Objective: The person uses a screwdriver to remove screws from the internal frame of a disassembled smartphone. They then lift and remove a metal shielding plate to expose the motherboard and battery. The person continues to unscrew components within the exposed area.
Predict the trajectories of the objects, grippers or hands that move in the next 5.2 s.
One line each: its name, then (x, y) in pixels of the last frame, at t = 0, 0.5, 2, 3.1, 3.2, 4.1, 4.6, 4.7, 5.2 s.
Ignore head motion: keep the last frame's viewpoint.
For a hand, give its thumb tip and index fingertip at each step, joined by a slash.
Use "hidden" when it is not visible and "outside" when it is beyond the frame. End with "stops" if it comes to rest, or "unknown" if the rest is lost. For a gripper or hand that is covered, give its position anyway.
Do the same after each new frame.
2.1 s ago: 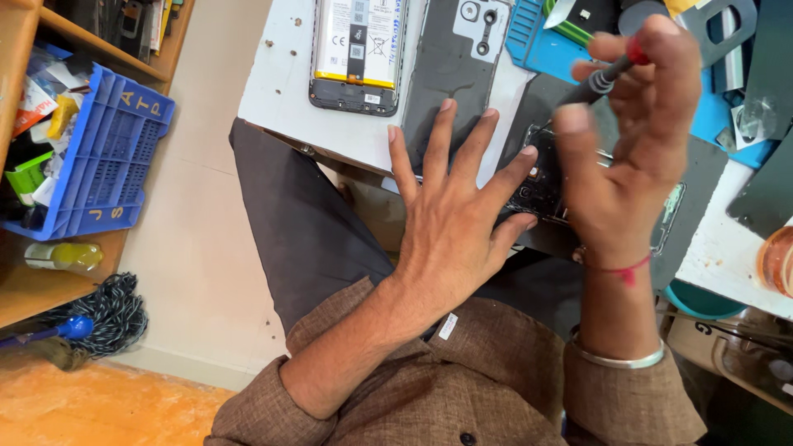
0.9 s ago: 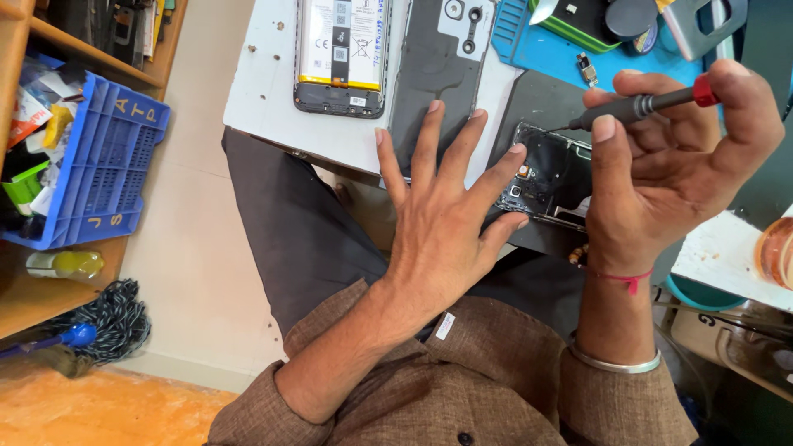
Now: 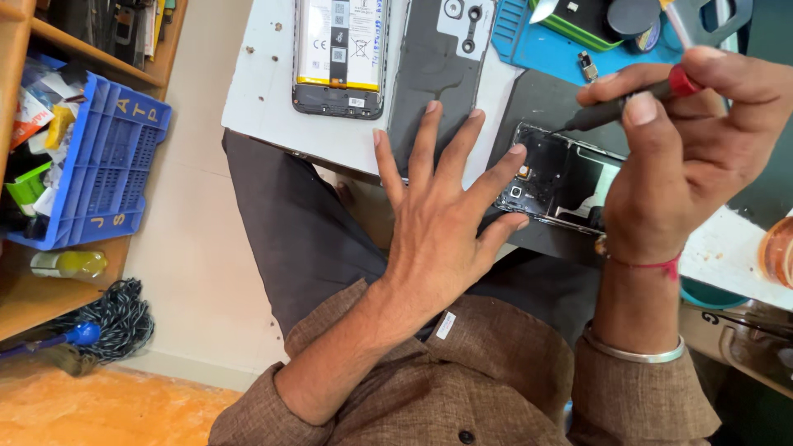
gray screwdriver with red cap: (626, 105) (606, 107) (624, 83) (680, 98) (695, 109) (585, 150) (585, 146) stops
opened smartphone with black inner frame: (580, 185) (576, 185) (580, 185) (583, 184) (583, 184) (587, 187) (575, 184) (596, 185) (562, 182)
right hand: (629, 99)/(692, 71) (620, 100)/(664, 68) (608, 110)/(688, 55) (619, 131)/(758, 90) (627, 141)/(768, 104) (550, 162)/(641, 135) (575, 155)/(651, 126) (564, 155)/(648, 118) (571, 155)/(640, 120)

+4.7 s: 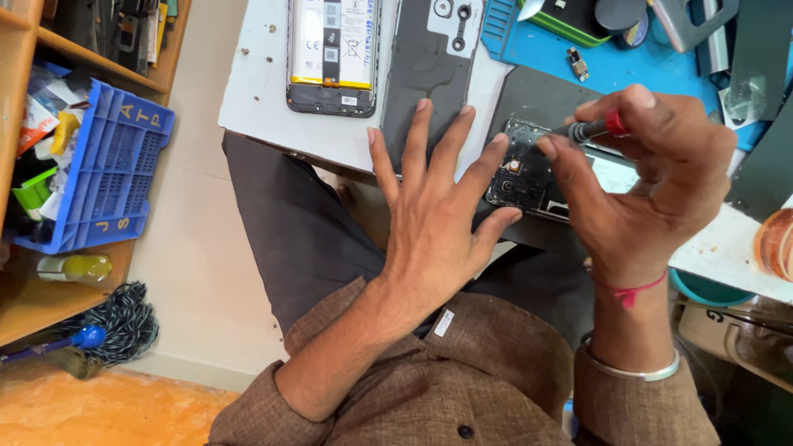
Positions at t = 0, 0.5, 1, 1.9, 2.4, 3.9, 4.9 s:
gray screwdriver with red cap: (577, 131) (574, 135) (580, 137) (595, 124) (619, 142) (591, 198) (566, 179)
opened smartphone with black inner frame: (589, 178) (555, 176) (552, 176) (557, 179) (560, 178) (578, 175) (551, 172)
right hand: (554, 148)/(633, 110) (560, 148)/(626, 111) (557, 151)/(632, 111) (555, 148)/(648, 100) (577, 160)/(687, 124) (565, 193)/(652, 192) (568, 183)/(605, 162)

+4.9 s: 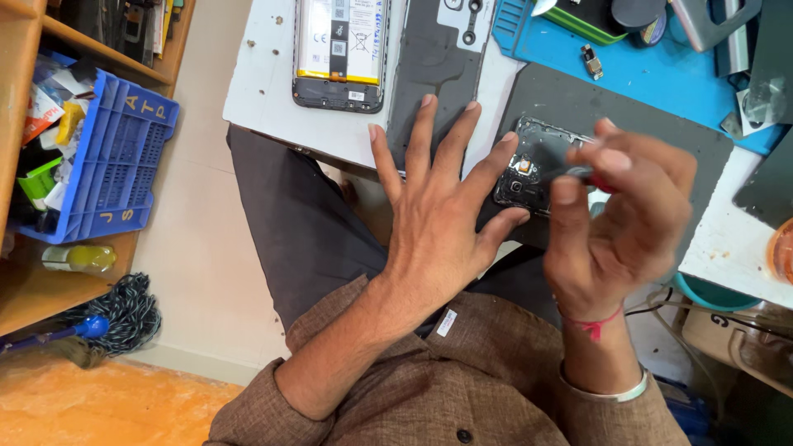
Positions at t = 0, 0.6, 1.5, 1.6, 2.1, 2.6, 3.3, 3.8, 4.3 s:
gray screwdriver with red cap: (577, 177) (580, 164) (594, 165) (592, 161) (681, 173) (744, 136) (662, 68) stops
opened smartphone with black inner frame: (560, 170) (566, 179) (569, 177) (582, 182) (591, 180) (597, 181) (597, 181) (587, 172) (597, 176)
right hand: (578, 182)/(618, 160) (577, 170)/(631, 135) (568, 186)/(649, 142) (569, 183)/(657, 144) (661, 176)/(766, 156) (690, 149)/(778, 110) (581, 193)/(622, 142) (549, 204)/(587, 165) (547, 189)/(588, 160)

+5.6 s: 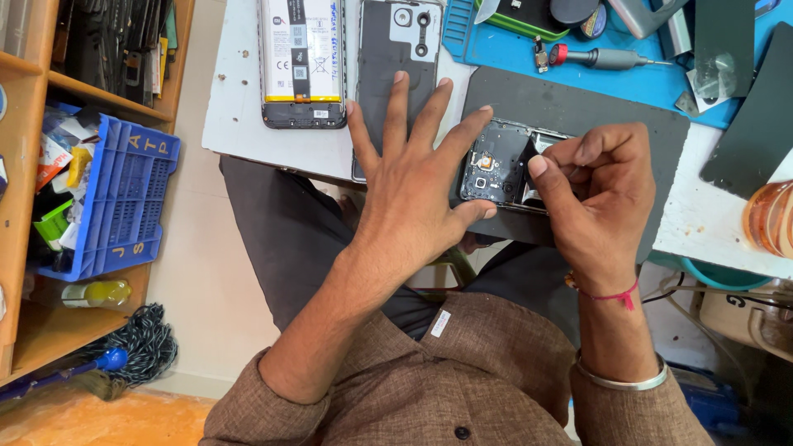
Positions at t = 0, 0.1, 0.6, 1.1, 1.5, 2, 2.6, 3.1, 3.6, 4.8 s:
opened smartphone with black inner frame: (533, 170) (532, 170) (551, 170) (586, 155) (605, 97) (618, 99) (624, 101) (609, 101) (698, 80) (705, 85)
left hand: (492, 216)/(485, 115) (492, 216)/(486, 115) (495, 218)/(489, 113) (537, 157)/(503, 65) (500, 53)/(563, 28) (524, 49)/(574, 8) (527, 48)/(581, 8) (534, 48)/(590, 14) (381, 31)/outside (359, 19)/outside
right hand: (538, 160)/(583, 159) (539, 161)/(585, 160) (536, 195)/(575, 146) (566, 218)/(618, 104) (635, 163)/(640, 86) (670, 155)/(646, 87) (681, 156)/(643, 82) (676, 166)/(634, 90) (668, 133)/(690, 81) (665, 140)/(689, 92)

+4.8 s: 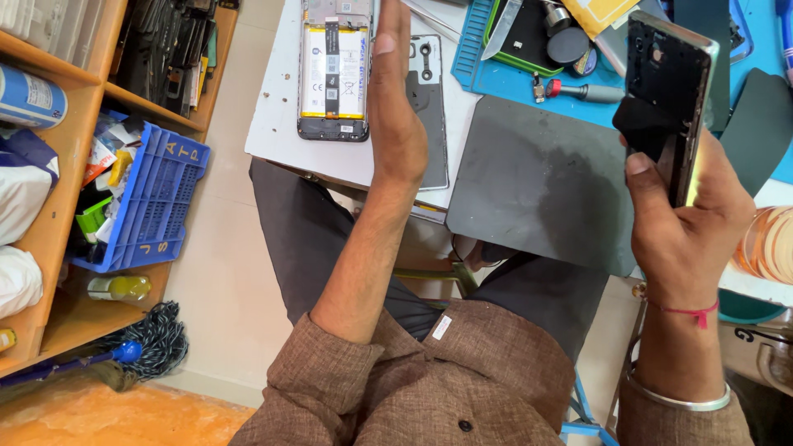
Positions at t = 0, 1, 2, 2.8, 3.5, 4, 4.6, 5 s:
opened smartphone with black inner frame: (667, 114) (712, 102) (626, 130) (634, 130) (623, 137) (629, 139) (493, 199) (516, 242)
left hand: (388, 48)/outside (518, 46)/(575, 18) (344, 69)/(408, 29) (379, 83)/(393, 30) (383, 97)/(381, 33) (363, 78)/(373, 33) (423, 135)/(531, 123) (455, 161)/(572, 173)
right hand: (636, 157)/(654, 119) (715, 176)/(716, 101) (637, 157)/(611, 115) (641, 165)/(611, 128) (633, 172)/(606, 126) (648, 167)/(611, 124) (616, 128)/(619, 123) (601, 109)/(607, 94)

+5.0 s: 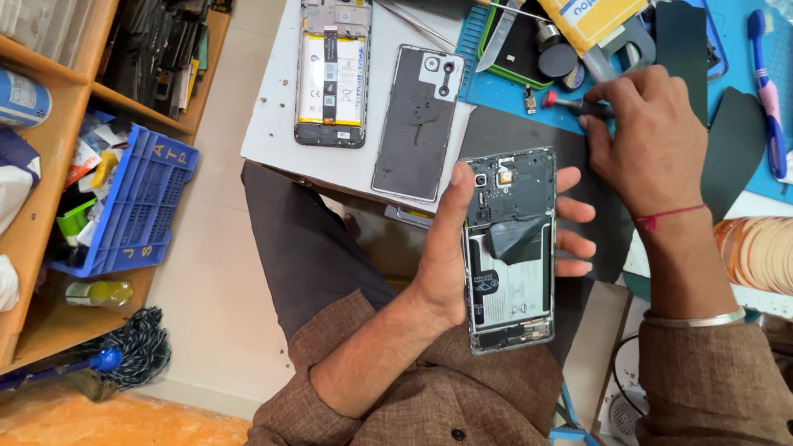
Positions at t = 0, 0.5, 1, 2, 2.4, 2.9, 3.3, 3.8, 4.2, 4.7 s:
gray screwdriver with red cap: (591, 108) (658, 185) (615, 196) (534, 214) (547, 218) (552, 211) (546, 215) (544, 218) (505, 214) (467, 230)
opened smartphone with black inner frame: (509, 249) (511, 288) (513, 293) (510, 284) (513, 287) (516, 290) (516, 294) stops
left hand: (450, 167)/(564, 181) (457, 194)/(554, 185) (439, 197)/(549, 196) (444, 198)/(537, 181) (451, 200)/(539, 183) (450, 198)/(545, 190) (450, 195)/(550, 194) (456, 194)/(552, 193) (466, 198)/(560, 227) (467, 202)/(553, 201)
right hand: (591, 120)/(597, 105) (654, 200)/(755, 156) (606, 201)/(708, 182) (581, 216)/(649, 191) (608, 227)/(688, 195) (620, 222)/(710, 175) (590, 206)/(689, 165) (578, 208)/(696, 159) (557, 206)/(674, 152) (549, 224)/(657, 201)

